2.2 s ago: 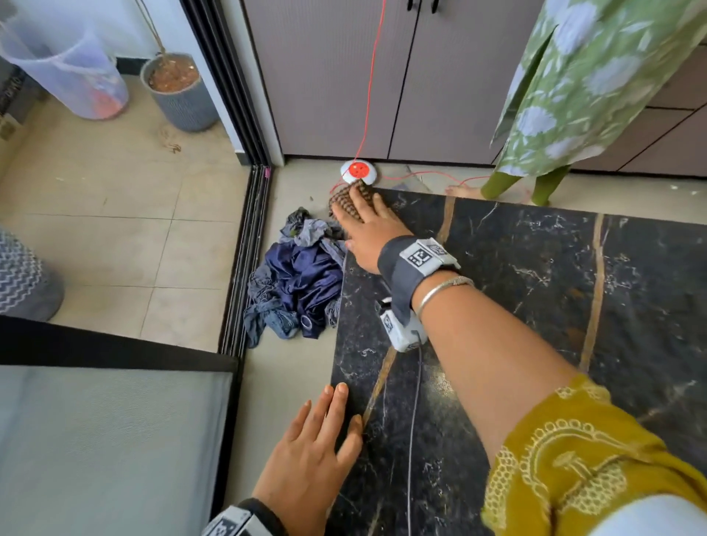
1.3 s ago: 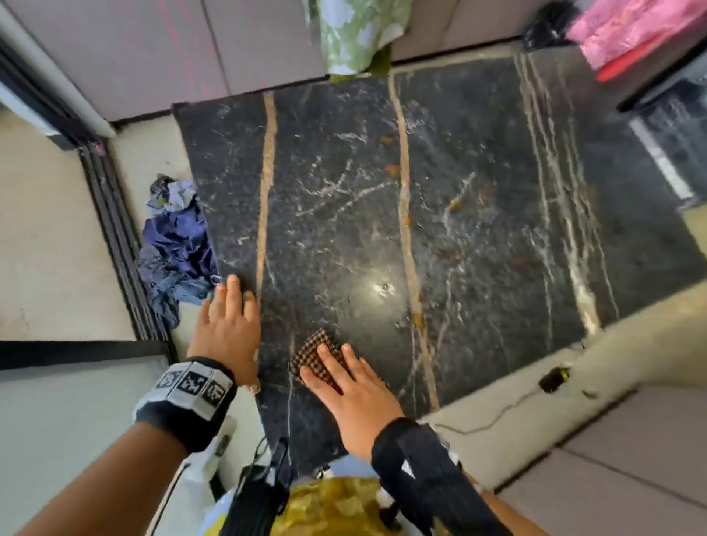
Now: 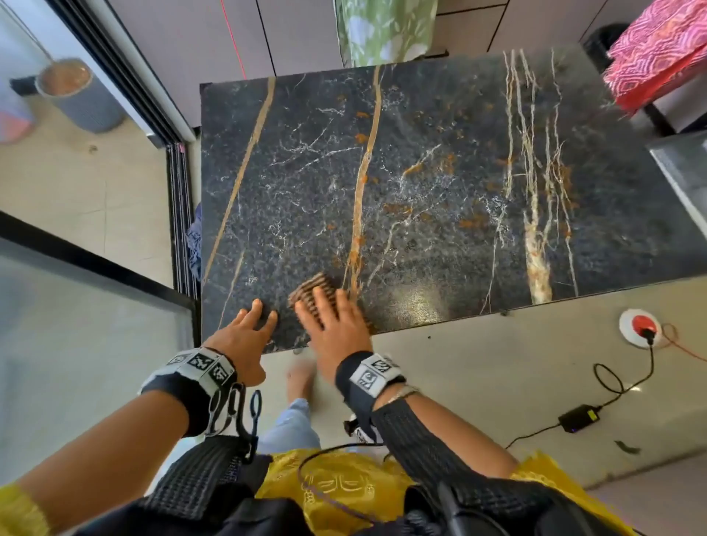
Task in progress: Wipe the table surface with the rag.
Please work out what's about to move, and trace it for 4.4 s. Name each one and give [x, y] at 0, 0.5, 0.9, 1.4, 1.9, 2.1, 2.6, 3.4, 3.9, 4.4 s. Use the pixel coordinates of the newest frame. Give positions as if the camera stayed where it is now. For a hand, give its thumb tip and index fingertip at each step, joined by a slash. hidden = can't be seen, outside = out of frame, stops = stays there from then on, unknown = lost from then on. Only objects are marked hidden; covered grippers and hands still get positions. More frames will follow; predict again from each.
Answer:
brown checkered rag: [314, 296] [348, 250] [457, 249] [284, 262] [440, 210] [451, 194] [304, 235] [333, 175] [394, 148] [403, 133]
left hand: [259, 366]/[277, 307] [246, 357]/[279, 307] [250, 352]/[277, 306] [258, 322]/[279, 316] [252, 283]/[276, 249] [261, 287]/[273, 252] [280, 303]/[275, 264] [277, 287]/[277, 249] [279, 264]/[277, 266] [267, 242]/[278, 204]
right hand: [312, 343]/[301, 298] [342, 278]/[336, 242] [427, 271]/[448, 242] [286, 310]/[268, 268] [419, 236]/[430, 202] [412, 218]/[442, 189] [315, 288]/[296, 242] [316, 228]/[321, 178] [381, 176]/[380, 146] [369, 159]/[390, 133]

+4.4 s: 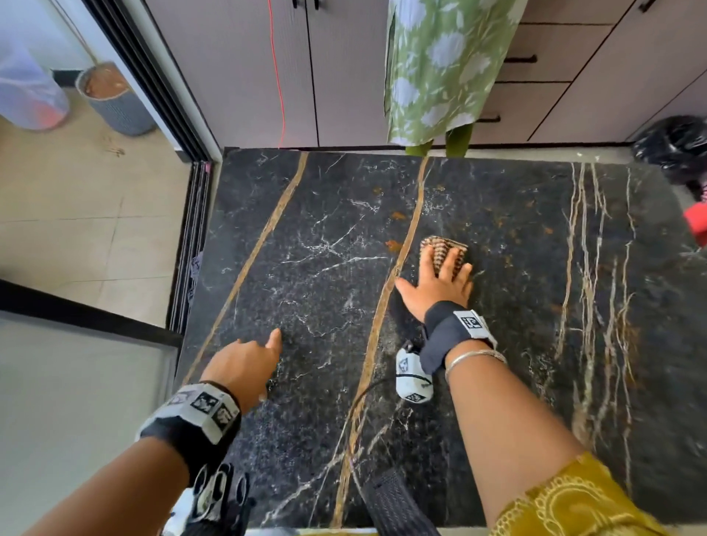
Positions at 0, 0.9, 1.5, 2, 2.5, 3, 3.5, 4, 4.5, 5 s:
brown checkered rag: [443, 254] [461, 216] [304, 201] [451, 167] [343, 153] [402, 173] [359, 397] [440, 470] [546, 480] [621, 459]
left hand: [256, 369]/[280, 319] [269, 389]/[282, 304] [264, 349]/[289, 298] [259, 353]/[285, 293] [258, 345]/[287, 291] [259, 356]/[285, 294] [280, 405]/[290, 361] [383, 492]/[369, 472] outside/[327, 490] outside/[380, 511]
right hand: [397, 277]/[427, 247] [426, 239]/[446, 214] [265, 252]/[293, 205] [412, 190]/[436, 168] [303, 191]/[325, 154] [383, 202]/[387, 173] [367, 450]/[342, 406] [428, 530]/[418, 469] [538, 519]/[524, 470] [551, 495]/[585, 435]

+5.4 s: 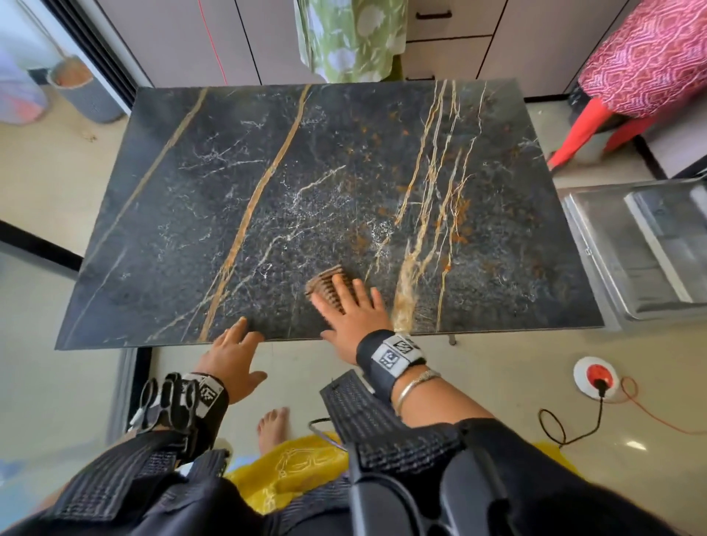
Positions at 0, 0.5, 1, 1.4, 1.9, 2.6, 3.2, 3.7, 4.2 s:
brown checkered rag: [329, 287] [414, 235] [306, 259] [423, 222] [286, 214] [410, 158] [327, 201] [409, 119] [282, 160]
left hand: [266, 370]/[261, 330] [268, 370]/[255, 331] [270, 313]/[269, 272] [265, 301]/[272, 263] [250, 273]/[259, 243] [262, 252]/[254, 218] [252, 249]/[259, 218] [247, 256]/[258, 225] [256, 244]/[258, 226]
right hand: [323, 330]/[316, 291] [366, 267]/[395, 230] [300, 303]/[291, 267] [416, 252]/[406, 221] [271, 254]/[273, 220] [379, 181]/[396, 158] [327, 234]/[315, 205] [373, 141]/[398, 119] [283, 206]/[272, 170]

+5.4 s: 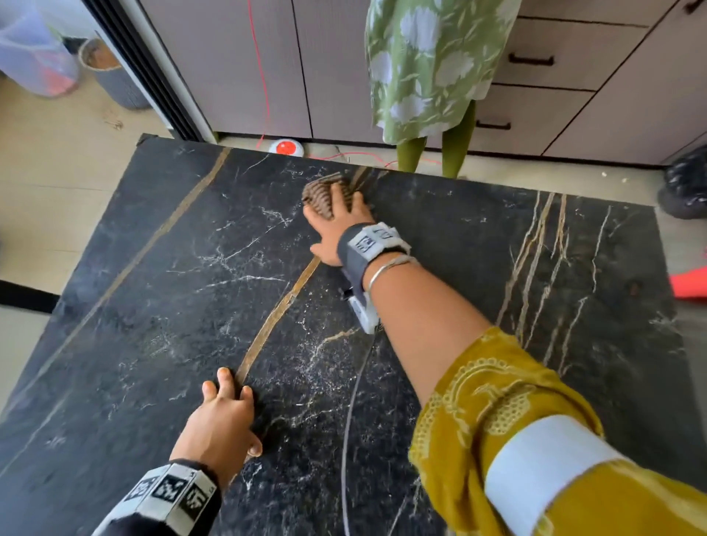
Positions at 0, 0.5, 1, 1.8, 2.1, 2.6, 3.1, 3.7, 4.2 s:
brown checkered rag: [327, 196] [291, 399] [342, 526] outside outside outside [591, 481] [505, 530] [492, 382]
left hand: [261, 436]/[243, 391] [257, 441]/[239, 383] [285, 532]/[283, 455] outside outside outside outside outside outside
right hand: [312, 250]/[305, 208] [298, 474]/[271, 424] outside outside outside outside [522, 514]/[553, 460] outside [445, 459]/[458, 380]

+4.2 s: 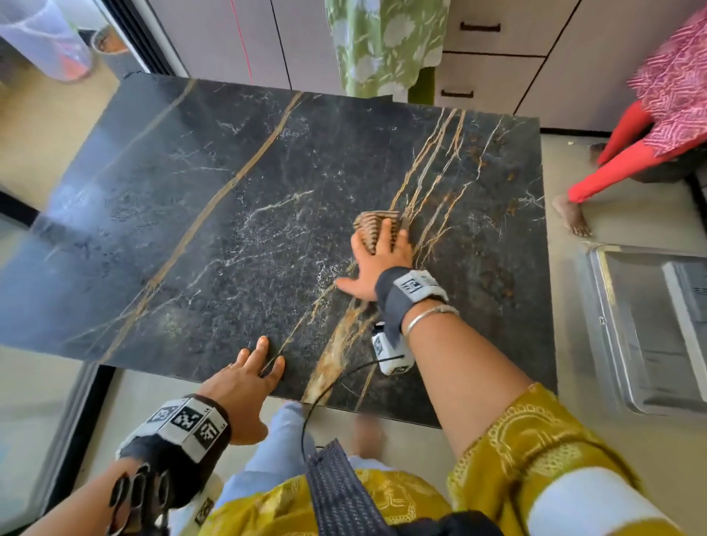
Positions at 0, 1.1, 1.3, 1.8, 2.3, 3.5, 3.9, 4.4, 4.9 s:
brown checkered rag: [377, 229] [378, 229] [434, 200] [356, 183] [428, 116] [329, 166] [346, 309] [517, 377] [433, 317]
left hand: [268, 419]/[288, 351] [301, 249]/[311, 197] [295, 268]/[311, 208] [295, 270]/[319, 194] [294, 271]/[316, 196] [293, 270]/[311, 202] [290, 275]/[301, 233] [341, 371]/[363, 337] [352, 412]/[373, 332]
right hand: [337, 283]/[356, 235] [364, 262]/[362, 229] [402, 225]/[419, 196] [345, 220]/[344, 188] [392, 142]/[412, 118] [327, 204]/[315, 176] [352, 353]/[327, 315] [502, 416]/[494, 369] [406, 362]/[411, 318]

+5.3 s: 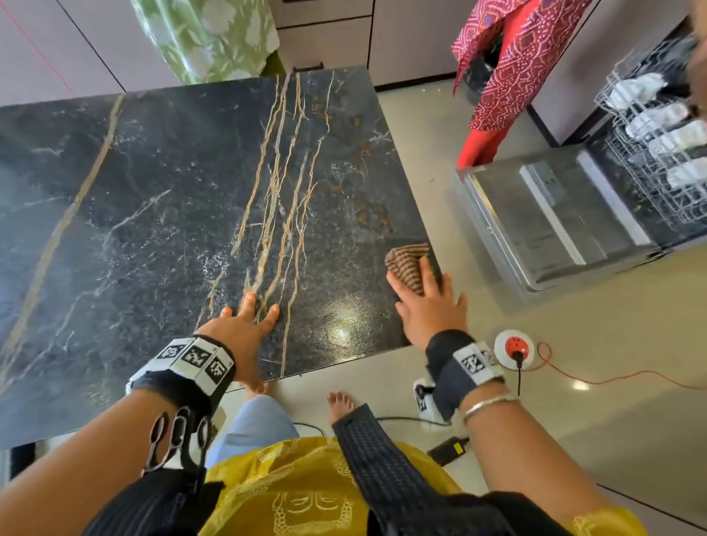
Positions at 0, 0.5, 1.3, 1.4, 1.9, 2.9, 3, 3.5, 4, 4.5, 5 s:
brown checkered rag: [410, 266] [331, 223] [304, 192] [285, 218] [365, 170] [274, 181] [297, 151] [322, 182] [345, 99] [278, 148] [363, 87]
left hand: [262, 392]/[279, 302] [258, 392]/[281, 305] [260, 372]/[283, 305] [266, 368]/[284, 304] [271, 361]/[282, 301] [260, 288]/[258, 235] [254, 285]/[258, 235] [262, 273]/[263, 235] [251, 263]/[263, 235] [274, 262]/[262, 237] [260, 258]/[265, 226]
right hand: [398, 304]/[388, 271] [314, 280]/[311, 231] [294, 238]/[286, 201] [286, 262]/[269, 229] [342, 206]/[345, 175] [284, 217]/[259, 191] [300, 185]/[280, 161] [306, 220]/[300, 188] [337, 132]/[327, 109] [281, 184]/[263, 159] [351, 119]/[345, 95]

